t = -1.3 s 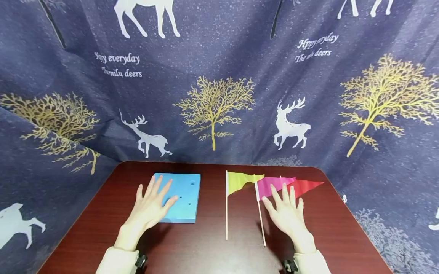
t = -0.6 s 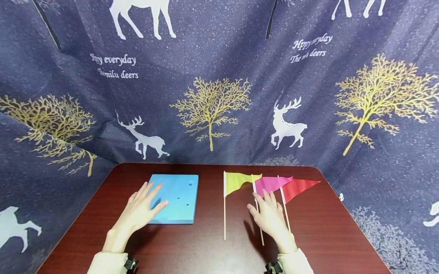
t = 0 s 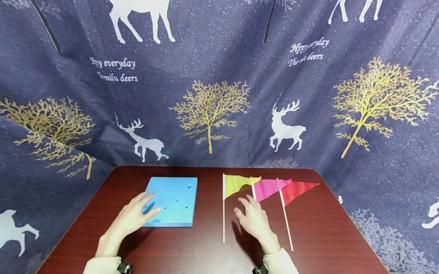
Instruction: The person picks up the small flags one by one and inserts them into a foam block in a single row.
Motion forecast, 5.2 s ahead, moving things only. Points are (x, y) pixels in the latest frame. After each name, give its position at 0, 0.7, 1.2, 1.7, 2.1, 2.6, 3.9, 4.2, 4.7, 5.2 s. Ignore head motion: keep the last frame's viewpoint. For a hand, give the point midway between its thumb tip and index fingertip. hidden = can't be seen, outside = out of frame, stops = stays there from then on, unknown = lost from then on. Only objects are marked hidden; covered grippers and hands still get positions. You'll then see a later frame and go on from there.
yellow flag on a stick: (232, 185) (232, 185) (232, 185) (231, 185) (223, 184) (228, 183) (229, 156) (227, 153) (217, 151) (207, 152)
left hand: (155, 202) (150, 206) (145, 208) (142, 209) unknown
right hand: (236, 204) (226, 205) (222, 210) (222, 214) (223, 212) (222, 214) (216, 199) (209, 196) (196, 190) (186, 187)

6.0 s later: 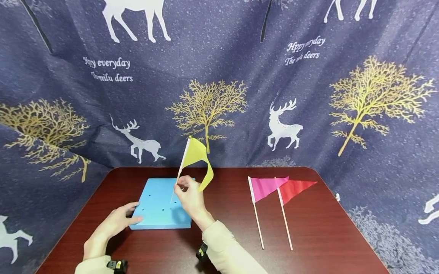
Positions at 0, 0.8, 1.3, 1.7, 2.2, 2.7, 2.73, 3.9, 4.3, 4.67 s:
yellow flag on a stick: (192, 152) (170, 155) (159, 159) (155, 163) (145, 165) stops
right hand: (173, 185) (153, 189) (144, 193) (142, 195) (137, 197) (138, 199) (139, 199) (155, 196) (179, 201) (205, 202)

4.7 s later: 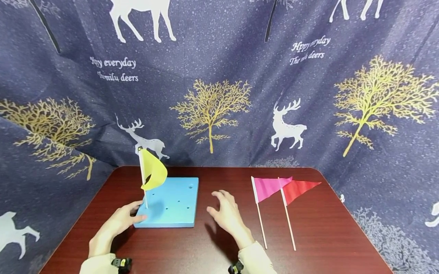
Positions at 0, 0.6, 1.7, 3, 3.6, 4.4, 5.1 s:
pink flag on a stick: (263, 189) (263, 189) (263, 189) (268, 187) (263, 166) (251, 160) (231, 158)
right hand: (209, 202) (247, 208) (263, 221) (261, 220) (252, 212) (229, 205) (211, 200)

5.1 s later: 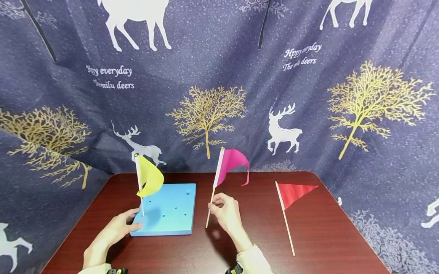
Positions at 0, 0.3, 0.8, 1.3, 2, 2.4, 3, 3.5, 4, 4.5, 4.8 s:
pink flag on a stick: (227, 162) (221, 163) (208, 161) (198, 162) (181, 163) (178, 168) (169, 176) (168, 173) (166, 156) stops
right hand: (208, 206) (201, 202) (188, 198) (177, 195) (164, 197) (162, 201) (160, 205) (162, 203) (171, 201) (190, 200) (207, 203)

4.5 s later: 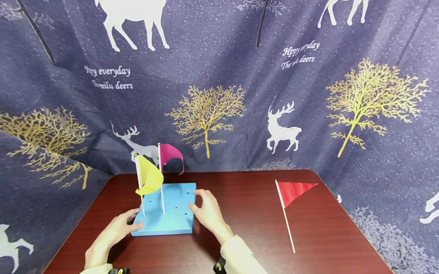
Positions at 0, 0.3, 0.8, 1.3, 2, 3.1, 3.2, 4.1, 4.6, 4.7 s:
red flag on a stick: (289, 192) (289, 192) (289, 192) (289, 192) (289, 192) (283, 192) (282, 192) (281, 189) (285, 179) (286, 176)
right hand: (190, 199) (207, 202) (236, 207) (266, 209) (283, 218) (287, 226) (286, 226) (285, 226) (279, 212) (277, 208)

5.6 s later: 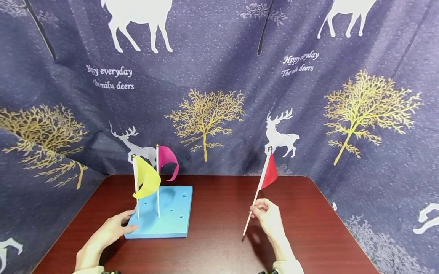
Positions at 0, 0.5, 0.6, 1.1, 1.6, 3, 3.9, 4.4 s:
red flag on a stick: (269, 173) (259, 173) (255, 172) (236, 169) (219, 166) (200, 166) (198, 169) (197, 170)
right hand: (251, 208) (236, 206) (231, 205) (211, 200) (198, 198) (184, 198) (183, 201) (182, 201)

